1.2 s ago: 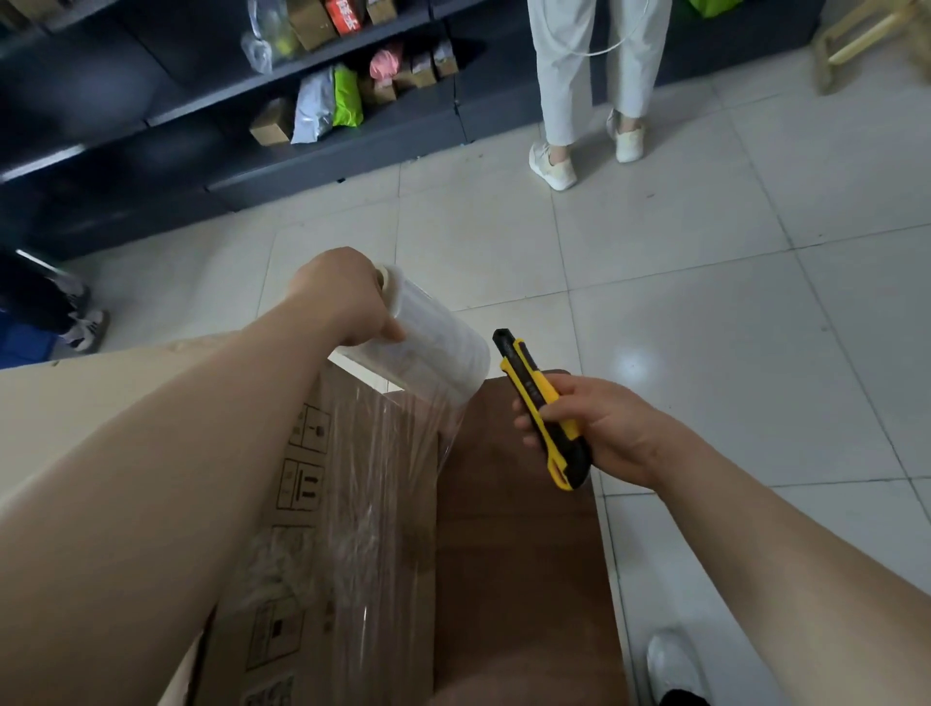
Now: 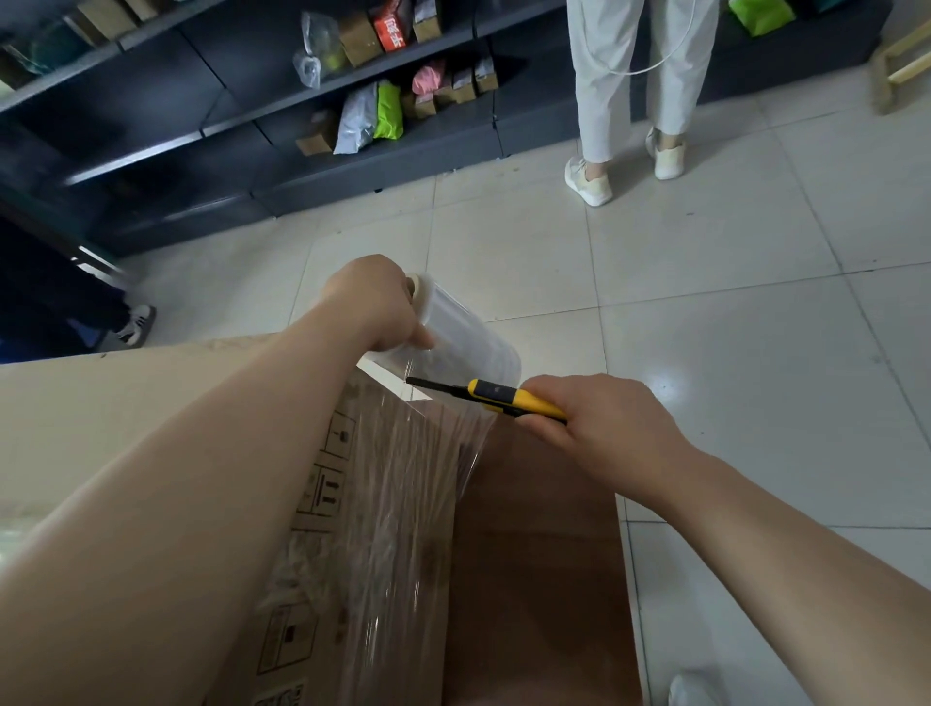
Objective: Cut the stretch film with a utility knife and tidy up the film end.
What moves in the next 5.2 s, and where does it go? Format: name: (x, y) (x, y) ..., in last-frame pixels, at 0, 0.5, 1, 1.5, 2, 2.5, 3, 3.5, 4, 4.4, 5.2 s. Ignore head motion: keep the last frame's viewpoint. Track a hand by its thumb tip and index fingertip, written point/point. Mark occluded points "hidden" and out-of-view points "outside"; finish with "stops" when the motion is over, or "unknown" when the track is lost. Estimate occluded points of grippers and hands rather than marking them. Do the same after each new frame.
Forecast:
roll of clear stretch film: (457, 344) (451, 335) (446, 333) (444, 331) (442, 334) (437, 325) (439, 326) (441, 299) (451, 292) (484, 254) (561, 433)
yellow and black utility knife: (516, 400) (502, 397) (513, 401) (528, 404) (530, 417) (531, 407) (515, 408) (571, 418) (491, 394) (571, 399) (664, 371)
left hand: (436, 342)/(389, 328) (426, 337)/(394, 326) (422, 334)/(394, 322) (420, 330)/(395, 317) (419, 330)/(394, 314) (402, 320)/(386, 310) (402, 322)/(389, 314) (419, 299)/(385, 285) (428, 291)/(394, 287) (448, 256)/(412, 262) (539, 441)/(529, 428)
right hand: (517, 406)/(522, 405) (499, 400)/(506, 396) (510, 403)/(515, 397) (525, 409)/(521, 399) (527, 423)/(531, 419) (528, 418)/(525, 410) (513, 413)/(520, 409) (563, 429)/(565, 425) (487, 390)/(496, 385) (555, 406)/(565, 420) (671, 401)/(644, 384)

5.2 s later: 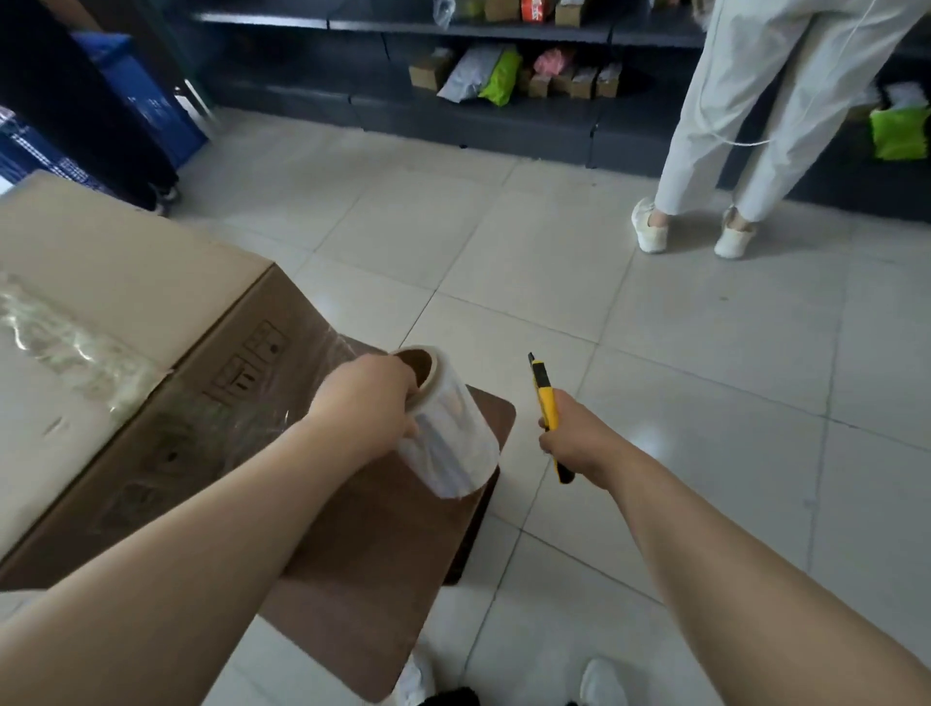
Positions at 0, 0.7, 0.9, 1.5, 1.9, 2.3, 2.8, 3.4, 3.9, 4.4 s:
roll of clear stretch film: (444, 422) (371, 493) (371, 502) (368, 514) stops
yellow and black utility knife: (550, 415) (447, 440) (441, 444) (453, 465) stops
left hand: (411, 417)/(410, 406) (337, 514)/(337, 498) (332, 551)/(341, 515) (336, 391)/(353, 362) (355, 327)/(351, 294) (329, 310)/(330, 300) (334, 306)/(309, 290) (338, 311)/(316, 282) (335, 316)/(312, 285) (334, 320)/(309, 296)
right hand: (546, 440)/(537, 418) (461, 470)/(459, 430) (452, 473)/(450, 441) (423, 405)/(412, 379) (386, 370)/(380, 340) (370, 368)/(367, 369) (369, 358)/(365, 364) (371, 369)/(346, 367) (370, 366)/(339, 363) (377, 379)/(350, 374)

